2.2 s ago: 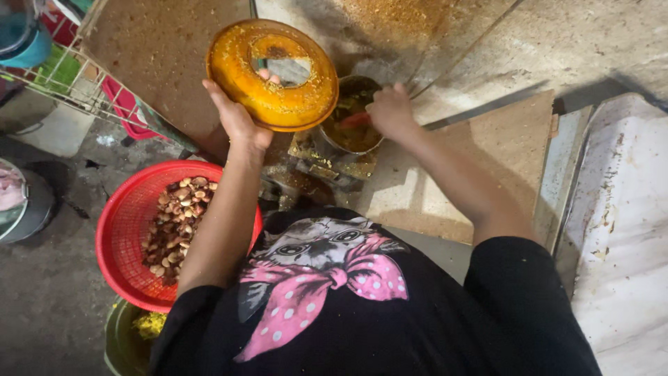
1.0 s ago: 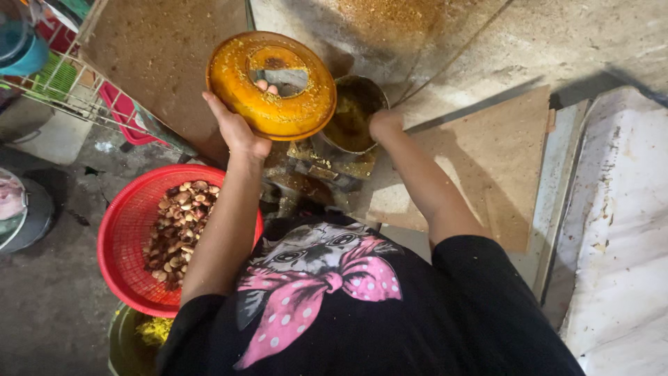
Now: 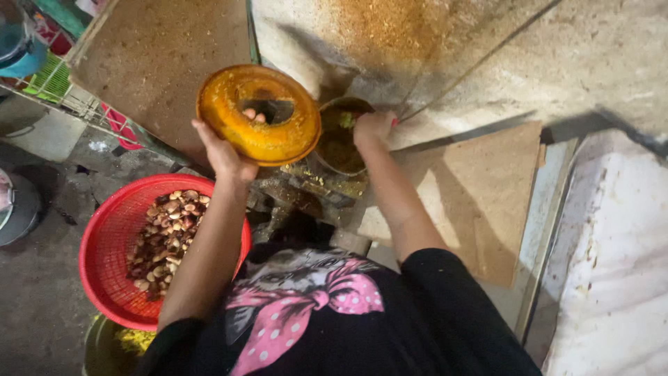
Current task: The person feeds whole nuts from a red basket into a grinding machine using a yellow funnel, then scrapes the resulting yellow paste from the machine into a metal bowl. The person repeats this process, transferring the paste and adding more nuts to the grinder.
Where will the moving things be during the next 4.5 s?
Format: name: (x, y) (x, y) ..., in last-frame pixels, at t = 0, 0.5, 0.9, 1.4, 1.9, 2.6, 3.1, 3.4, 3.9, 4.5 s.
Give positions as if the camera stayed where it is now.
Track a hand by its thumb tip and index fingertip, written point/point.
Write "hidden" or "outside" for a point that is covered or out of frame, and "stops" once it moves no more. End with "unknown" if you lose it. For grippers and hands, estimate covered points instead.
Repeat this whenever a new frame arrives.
yellow plastic funnel lid with a hole: (259, 115) (256, 109) (251, 107) (245, 108) (246, 108) (254, 108) (251, 105) (251, 103) (237, 102) (253, 104)
red-orange plastic spoon: (392, 122) (346, 129) (341, 155) hidden hidden (359, 136) (362, 137) (362, 123) (353, 122) (341, 121)
left hand: (191, 125)/(231, 105) (187, 120)/(228, 98) (178, 117)/(222, 96) (172, 122)/(215, 101) (172, 121)/(214, 99) (177, 115)/(225, 97) (174, 115)/(219, 95) (177, 116)/(220, 94) (163, 120)/(206, 97) (178, 115)/(223, 96)
right hand: (367, 126)/(368, 127) (345, 127)/(344, 126) (353, 153)/(358, 153) (349, 139)/(351, 143) (353, 158)/(353, 153) (372, 153)/(369, 141) (373, 153)/(370, 147) (365, 140)/(365, 135) (358, 123)/(361, 125) (347, 125)/(350, 130)

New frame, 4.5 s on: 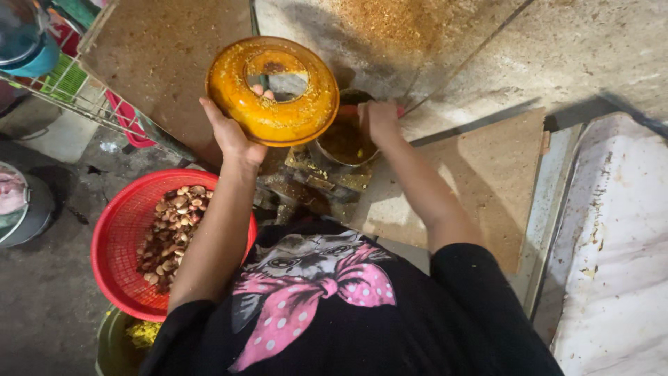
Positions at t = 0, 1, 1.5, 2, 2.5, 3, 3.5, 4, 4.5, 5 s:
yellow plastic funnel lid with a hole: (272, 91) (273, 99) (272, 95) (281, 97) (267, 94) (274, 99) (281, 97) (285, 94) (288, 95) (310, 89)
left hand: (200, 100)/(244, 82) (197, 107)/(240, 87) (196, 109)/(235, 85) (203, 105)/(248, 86) (189, 108)/(232, 86) (196, 109)/(240, 91) (205, 107)/(247, 89) (208, 105)/(251, 87) (209, 102)/(252, 83) (233, 92)/(276, 71)
right hand: (361, 115)/(364, 120) (370, 133)/(374, 131) (340, 160)/(344, 155) (366, 130)/(366, 125) (375, 119)/(376, 120) (349, 131)/(351, 123) (328, 129)/(330, 124) (368, 110)/(377, 113) (358, 149)/(363, 150) (346, 156)/(352, 155)

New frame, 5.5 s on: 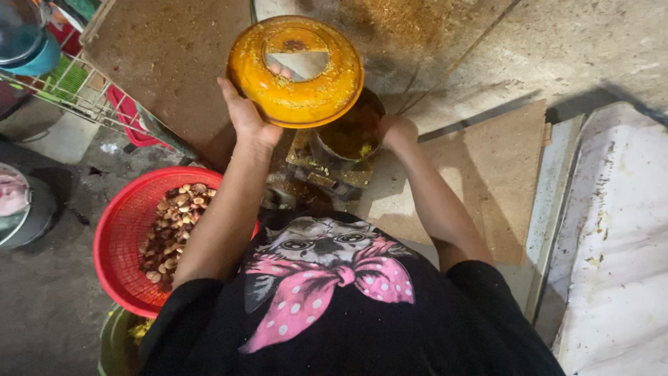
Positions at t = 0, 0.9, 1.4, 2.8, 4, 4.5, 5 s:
yellow plastic funnel lid with a hole: (295, 72) (270, 83) (287, 82) (288, 82) (283, 82) (287, 80) (282, 95)
left hand: (221, 82)/(259, 64) (196, 96)/(236, 75) (213, 90)/(253, 71) (212, 86)/(255, 69) (208, 92)/(244, 69) (213, 85)/(254, 68) (212, 96)/(254, 81)
right hand: (370, 131)/(381, 130) (366, 110)/(370, 117) (330, 138)/(322, 127) (356, 142)/(364, 144) (331, 134)/(342, 130) (368, 103)/(372, 109) (339, 123)/(340, 120)

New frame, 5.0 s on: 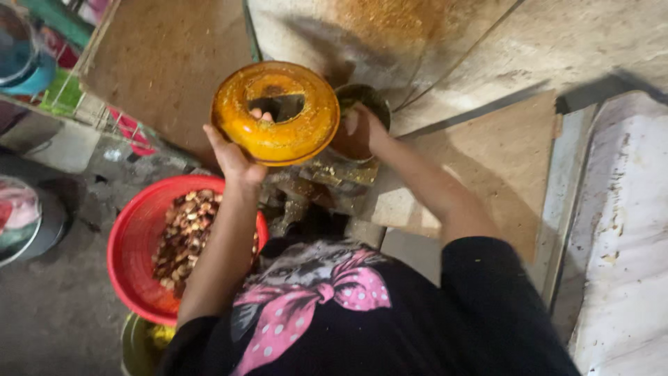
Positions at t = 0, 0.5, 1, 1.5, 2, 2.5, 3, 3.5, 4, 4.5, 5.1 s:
yellow plastic funnel lid with a hole: (276, 113) (208, 240) (194, 265) (202, 258) stops
red-orange plastic spoon: (360, 109) (359, 112) (358, 115) (393, 117) (438, 164) (428, 169) (372, 126) (339, 144) hidden hidden hidden
left hand: (201, 126)/(243, 105) (172, 233)/(200, 228) (222, 226)/(195, 228) (325, 198)/(319, 194) (331, 166)/(342, 159) (305, 152)/(317, 147) (270, 141)/(284, 128) (337, 176)/(326, 149) (339, 179)/(329, 151) (342, 182)/(329, 154) (300, 151)/(307, 160)
right hand: (340, 134)/(340, 130) (374, 126)/(374, 126) (378, 132)/(367, 123) (399, 142)/(401, 121) (435, 181)/(438, 170) (427, 189)/(424, 186) (375, 138)/(372, 142) (339, 136)/(337, 139) (328, 127)/(327, 126) (336, 133)/(349, 138) (344, 150)/(359, 144)

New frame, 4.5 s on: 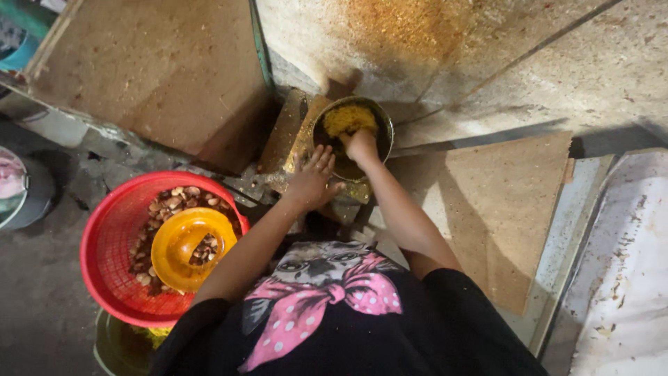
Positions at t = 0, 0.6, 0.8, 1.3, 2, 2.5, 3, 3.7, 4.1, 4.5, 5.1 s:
red-orange plastic spoon: hidden hidden hidden (265, 202) (67, 323) (114, 289) (362, 162) hidden hidden hidden hidden
left hand: (343, 187)/(332, 156) (303, 152)/(309, 161) (288, 151)/(305, 154) (217, 208)/(252, 192) outside (35, 353)/(76, 304) (282, 180)/(275, 154) (370, 191)/(335, 136) (377, 192)/(339, 135) (378, 198)/(340, 136) (382, 191)/(337, 135)
right hand: (339, 134)/(352, 140) (348, 154)/(363, 149) (346, 160)/(351, 150) (266, 217)/(276, 200) (85, 322)/(92, 302) (139, 290)/(134, 288) (369, 178)/(364, 175) (364, 156)/(368, 154) (353, 153)/(357, 149) (357, 157)/(360, 151) (383, 155)/(381, 133)

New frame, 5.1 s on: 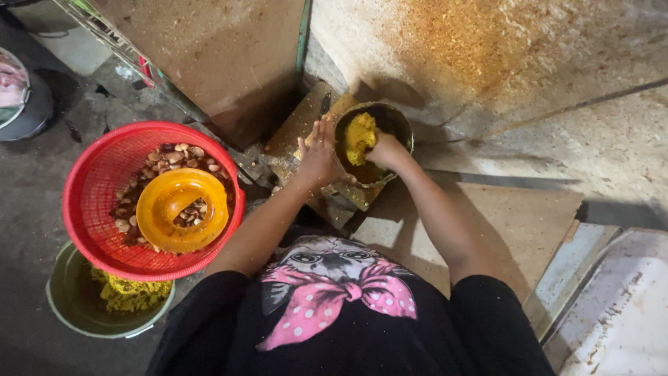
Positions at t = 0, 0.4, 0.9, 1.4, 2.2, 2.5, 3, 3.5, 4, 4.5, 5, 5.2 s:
red-orange plastic spoon: hidden hidden hidden (70, 215) (243, 157) (422, 172) (437, 154) (426, 166) hidden hidden hidden hidden
left hand: (354, 184)/(327, 118) (334, 142)/(329, 129) (206, 162)/(230, 150) outside/(31, 295) (122, 175)/(157, 157) (260, 136)/(274, 124) (380, 200)/(364, 132) (379, 206)/(360, 139) (377, 205)/(361, 139) (374, 204)/(355, 138) (377, 199)/(358, 130) (383, 198)/(354, 127)
right hand: (365, 157)/(369, 137) (384, 154)/(385, 136) (281, 161)/(275, 143) (87, 222)/(77, 204) (260, 176)/(249, 171) (416, 187)/(426, 167) (407, 149)/(405, 143) (395, 171)/(398, 171) (375, 185)/(379, 189) (373, 187)/(381, 191) (367, 168)/(363, 170) (381, 167)/(375, 169)

